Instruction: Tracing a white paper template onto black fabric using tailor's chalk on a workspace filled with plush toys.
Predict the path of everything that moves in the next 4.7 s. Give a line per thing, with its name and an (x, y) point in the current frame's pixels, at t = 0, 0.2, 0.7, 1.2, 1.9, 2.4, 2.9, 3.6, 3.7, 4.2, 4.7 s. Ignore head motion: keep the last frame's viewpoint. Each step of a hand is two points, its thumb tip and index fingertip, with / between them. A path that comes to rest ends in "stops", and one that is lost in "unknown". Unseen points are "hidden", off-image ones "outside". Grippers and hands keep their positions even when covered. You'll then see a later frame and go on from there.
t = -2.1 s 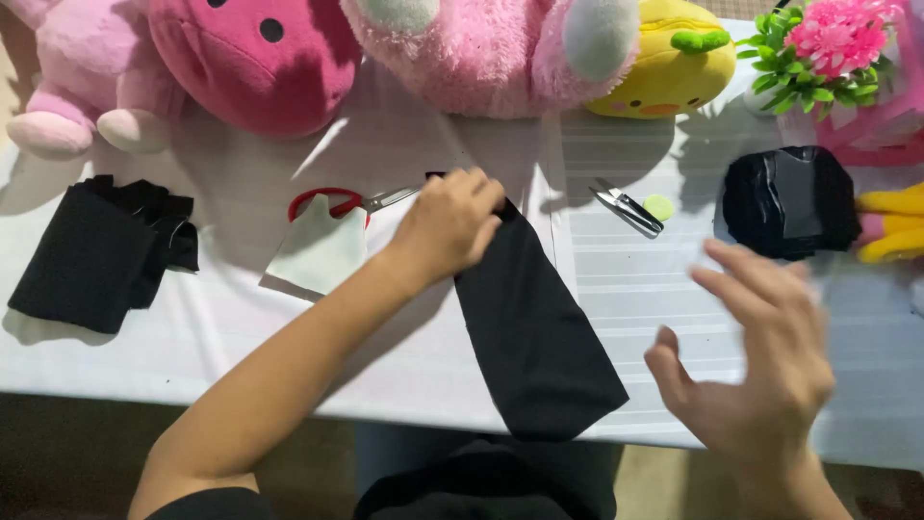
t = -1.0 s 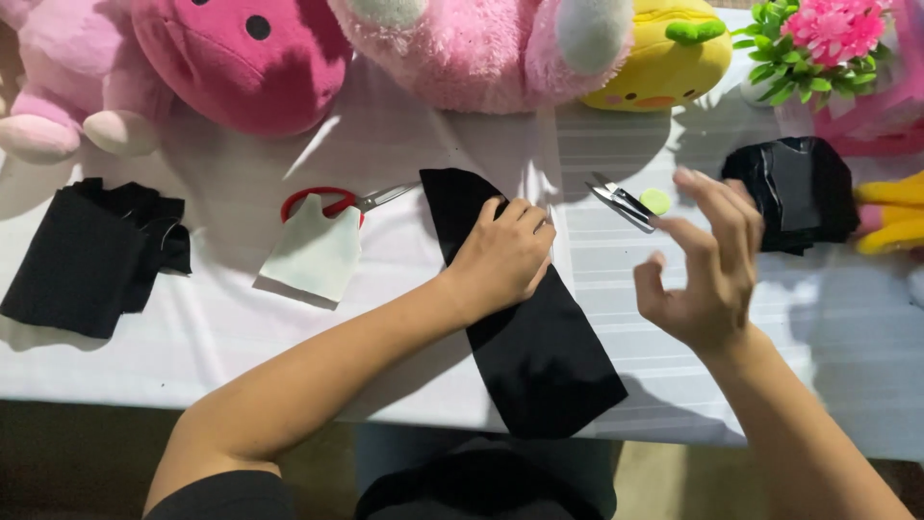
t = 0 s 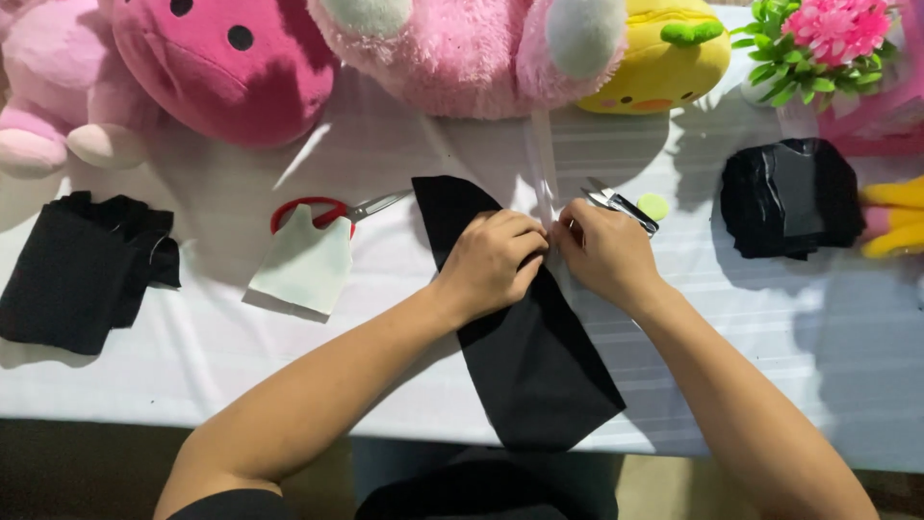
left hand: (540, 257)/(541, 250) (538, 257)/(541, 249) (541, 257)/(549, 236) (550, 264)/(552, 254) (553, 251)/(555, 243) (552, 268)/(545, 254) (490, 215)/(477, 208) (461, 219)/(452, 200) (459, 219)/(449, 203) (474, 224)/(486, 214) (452, 196)/(455, 182)
right hand: (562, 229)/(569, 227) (557, 224)/(568, 223) (570, 221)/(575, 220) (570, 213)/(577, 218) (575, 209)/(579, 218) (572, 208)/(577, 218) (552, 234)/(548, 224) (541, 240)/(543, 232) (539, 240)/(544, 233) (533, 252)/(539, 234) (531, 255)/(536, 244)

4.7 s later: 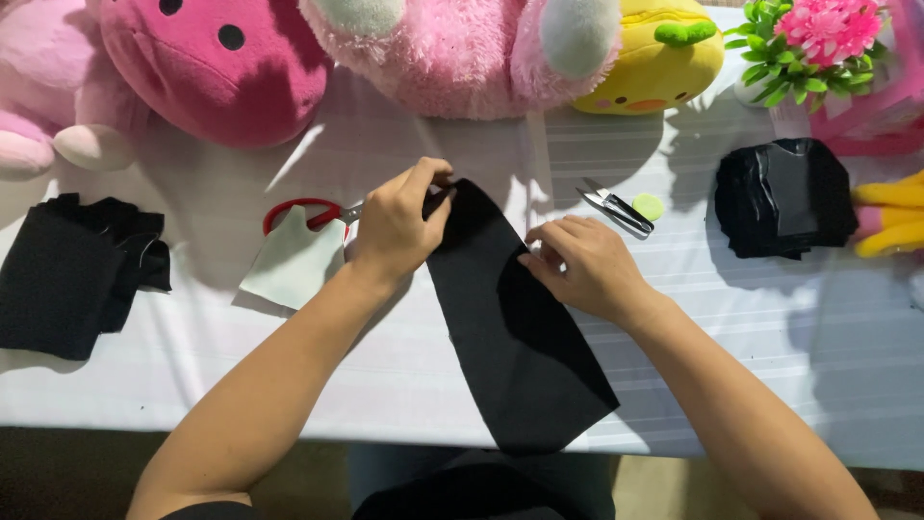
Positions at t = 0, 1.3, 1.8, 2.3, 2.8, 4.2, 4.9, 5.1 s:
long curved black fabric piece: (511, 322) (506, 317) (498, 319) (495, 324) (487, 307) (496, 333) (507, 327) (509, 328)
left hand: (445, 195)/(448, 181) (416, 211)/(442, 195) (429, 201)/(452, 185) (449, 232)/(460, 184) (491, 480)/(505, 444) (486, 218)/(487, 191) (496, 209)/(505, 196) (499, 209)/(509, 193)
right hand: (525, 254)/(530, 244) (530, 436)/(551, 400) (518, 434)/(543, 425) (541, 326)/(511, 313) (556, 358)/(534, 316) (530, 227)/(525, 208) (536, 223)/(530, 209) (547, 216)/(540, 207)

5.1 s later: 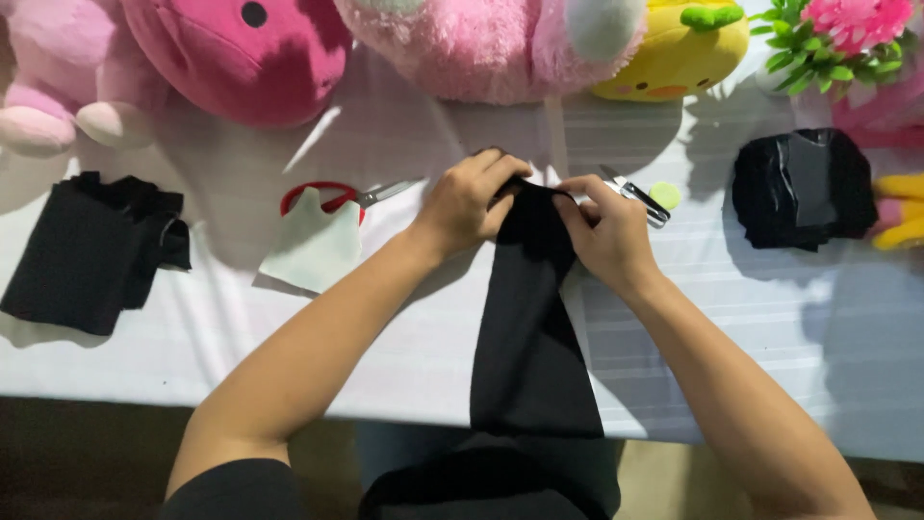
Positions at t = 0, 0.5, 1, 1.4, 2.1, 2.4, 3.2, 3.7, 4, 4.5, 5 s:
long curved black fabric piece: (525, 311) (529, 308) (530, 309) (542, 305) (515, 289) (529, 294) (516, 309) (509, 312) stops
white paper template: (313, 244) (313, 244) (313, 244) (313, 244) (313, 244) (313, 244) (313, 244) (313, 244) (284, 235) (502, 222) (494, 230)
left hand: (519, 191)/(530, 175) (534, 208)/(549, 182) (532, 188)/(519, 187) (543, 184)/(494, 139) (497, 155)/(499, 127) (494, 151)/(498, 133) (479, 171)/(489, 132) (315, 241)/(286, 210) (280, 241)/(262, 205) (490, 237)/(472, 206) (437, 198)/(448, 190)
right hand: (566, 200)/(559, 191) (565, 194)/(559, 188) (568, 200)/(559, 166) (569, 213)/(557, 168) (528, 322)/(526, 305) (509, 423)/(506, 409) (507, 456)/(499, 440) (499, 274)/(483, 246) (510, 232)/(500, 218) (543, 212)/(539, 192) (532, 219)/(529, 203)

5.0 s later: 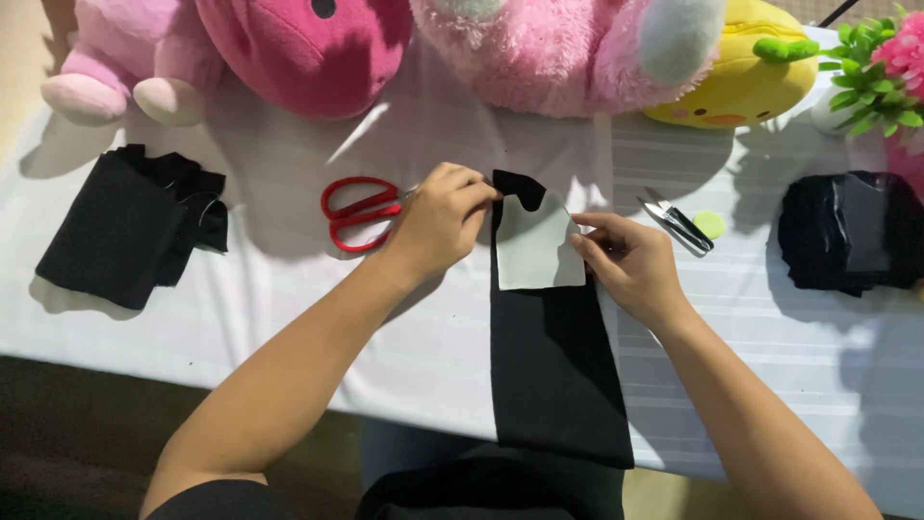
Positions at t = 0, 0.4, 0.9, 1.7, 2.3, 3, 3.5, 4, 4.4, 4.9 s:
left hand: (482, 206)/(494, 199) (482, 214)/(490, 202) (476, 208)/(488, 198) (479, 212)/(489, 196) (503, 245)/(510, 227) (492, 221)/(505, 204) (484, 219)/(505, 189) (486, 223)/(504, 197) (487, 224)/(502, 201) (497, 230)/(502, 216)
right hand: (577, 238)/(574, 220) (575, 240)/(570, 223) (525, 293)/(518, 266) (528, 285)/(520, 259) (530, 284)/(521, 256) (539, 282)/(540, 243) (541, 285)/(539, 245) stops

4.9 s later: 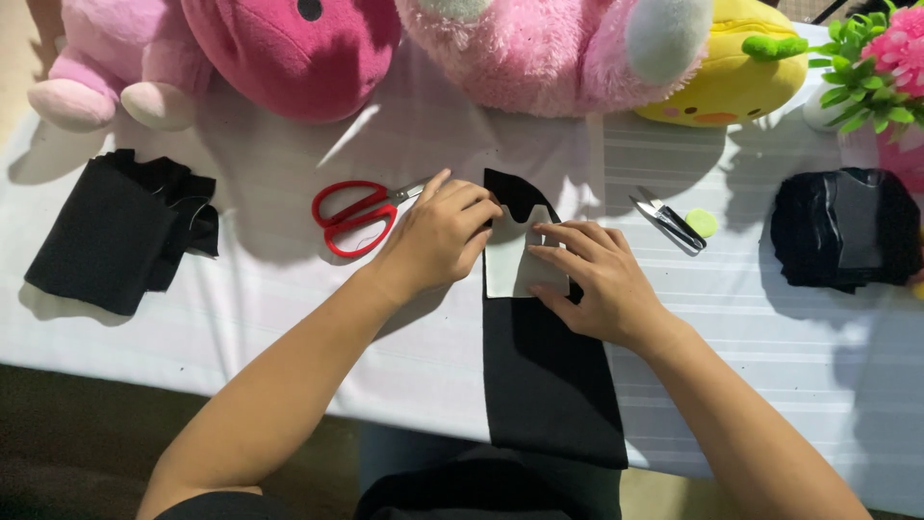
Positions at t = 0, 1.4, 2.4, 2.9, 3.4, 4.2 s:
white paper template: (520, 254) (530, 255) (546, 255) stops
round yellow-green tailor's chalk: (700, 222) (700, 222) (700, 222) (706, 219) (570, 183) (502, 192)
left hand: (491, 232)/(496, 217) (494, 270)/(523, 247) (505, 275)/(539, 250) (516, 287)/(543, 236) (520, 283)/(539, 262) (530, 278)/(540, 255)
right hand: (534, 288)/(534, 252) (542, 292)/(534, 252) (706, 209)/(700, 206) (706, 226)/(726, 223) (573, 191)/(575, 159) (510, 193)/(505, 190)

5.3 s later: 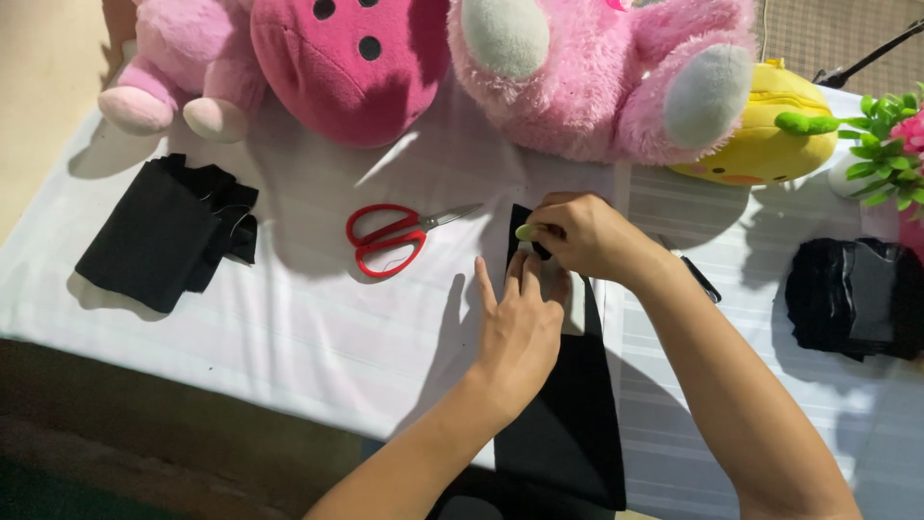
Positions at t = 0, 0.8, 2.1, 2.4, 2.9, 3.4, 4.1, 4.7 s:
round yellow-green tailor's chalk: (525, 231) (545, 238) (551, 231) (559, 232) (545, 239) (542, 235) (544, 243) (556, 231)
left hand: (544, 315)/(559, 286) (531, 308)/(543, 276) (531, 306)/(542, 278) (532, 307)/(541, 285) (531, 307)/(538, 281) (540, 309)/(540, 283) (539, 312)/(536, 289) (560, 320)/(541, 278)
right hand: (534, 232)/(539, 237) (551, 242)/(543, 224) (558, 229)/(550, 204) (569, 232)/(563, 215) (547, 240)/(546, 223) (545, 230)/(538, 218) (549, 241)/(539, 227) (565, 231)/(556, 207)

